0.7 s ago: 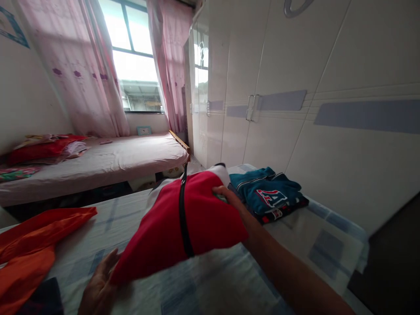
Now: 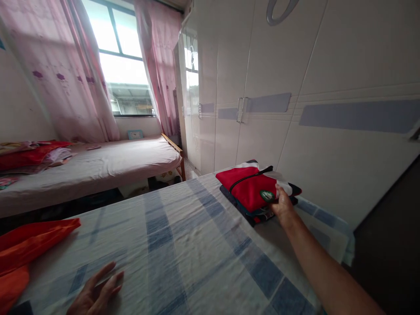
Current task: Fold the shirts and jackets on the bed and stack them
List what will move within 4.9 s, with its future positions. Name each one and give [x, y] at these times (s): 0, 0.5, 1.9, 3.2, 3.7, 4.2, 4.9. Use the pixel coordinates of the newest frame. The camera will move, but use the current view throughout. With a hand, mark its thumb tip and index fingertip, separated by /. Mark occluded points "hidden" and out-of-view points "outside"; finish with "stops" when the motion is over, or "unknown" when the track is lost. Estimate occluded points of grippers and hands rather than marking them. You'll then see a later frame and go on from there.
red, white and navy zip jacket: [253, 186] [255, 204] stops
orange hooded jacket: [23, 254] [23, 254] hidden hidden hidden outside [169, 272]
left hand: [117, 272]/[114, 265] [121, 278]/[120, 266] outside unknown
right hand: [271, 186]/[269, 186] [285, 193]/[296, 187] [191, 240]/[186, 238] [189, 244]/[182, 243] [189, 244]/[182, 243] [189, 244]/[182, 243] [196, 206]/[196, 201]

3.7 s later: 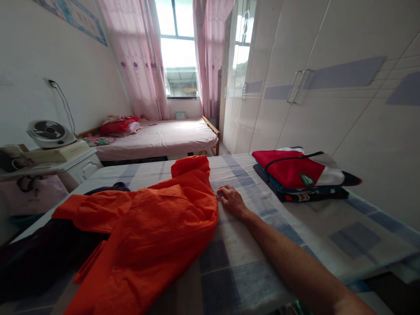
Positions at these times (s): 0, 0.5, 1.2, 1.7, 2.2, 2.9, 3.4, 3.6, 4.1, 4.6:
orange hooded jacket: hidden [169, 223] [208, 205] [220, 216] [214, 218] [193, 207] [208, 226] [208, 224] [197, 218] [206, 233]
dark navy plaid shirt: [46, 254] [46, 254] [64, 234] [55, 233] [40, 229] stops
right hand: [222, 196]/[217, 194] [222, 196]/[217, 194] [234, 165]/[234, 163] [248, 186]/[249, 191] [247, 174]/[251, 161] [256, 151]/[244, 154] [253, 181]/[249, 181] [236, 180]/[242, 180] [263, 173]/[264, 171] [273, 226]/[257, 212]

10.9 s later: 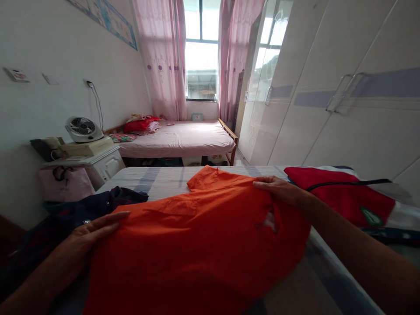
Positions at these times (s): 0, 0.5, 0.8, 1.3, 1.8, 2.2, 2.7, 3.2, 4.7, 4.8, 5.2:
orange hooded jacket: [200, 245] [215, 127] [221, 191] [222, 209] [226, 215] stops
left hand: [124, 224]/[129, 215] [143, 93]/[139, 90] [152, 216]/[152, 217] [153, 223]/[152, 207] [161, 232]/[165, 218] [152, 223]/[155, 221] [165, 198]/[161, 200] [178, 221]/[182, 208] unknown
right hand: [254, 186]/[249, 189] [287, 90]/[284, 95] [280, 197]/[279, 202] [278, 212]/[279, 219] [262, 225]/[255, 221] [249, 231]/[248, 236] [249, 229]/[247, 234] [249, 229]/[247, 234] [263, 219]/[259, 223] [262, 219]/[259, 223] [261, 223]/[259, 227]

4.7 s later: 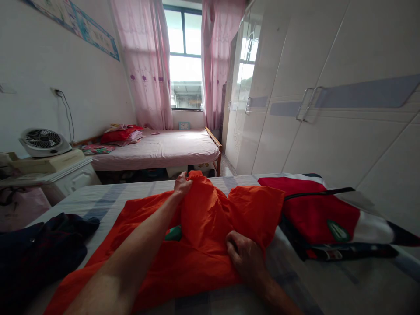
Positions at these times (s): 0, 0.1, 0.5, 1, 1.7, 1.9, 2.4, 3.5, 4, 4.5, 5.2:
orange hooded jacket: [190, 241] [189, 240] [183, 245] [181, 243] [179, 247] [179, 247] [184, 243] [188, 248] [185, 247] [182, 258] [185, 258]
right hand: [230, 241]/[227, 247] [229, 241]/[227, 246] [227, 247]/[225, 252] [229, 243]/[223, 236] [212, 268]/[207, 261] [214, 217]/[210, 213] unknown

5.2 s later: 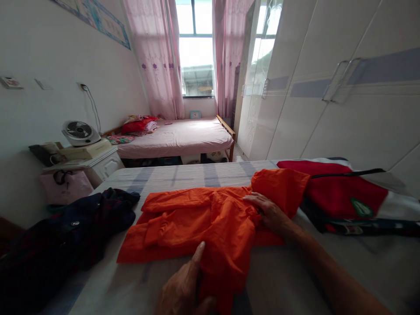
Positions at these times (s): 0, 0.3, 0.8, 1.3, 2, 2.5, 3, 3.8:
left hand: [206, 293]/[203, 245] [187, 284]/[204, 260] [198, 295]/[221, 291] [175, 216]/[179, 211] [185, 212]/[186, 198] [185, 215]/[184, 200] [184, 216]/[183, 200] [212, 199]/[209, 187]
right hand: [258, 212]/[243, 201] [258, 210]/[245, 207] [255, 210]/[245, 208] [252, 202]/[248, 203] [218, 203]/[215, 192] [285, 181]/[288, 173] [304, 177]/[301, 177] [248, 185]/[243, 178]

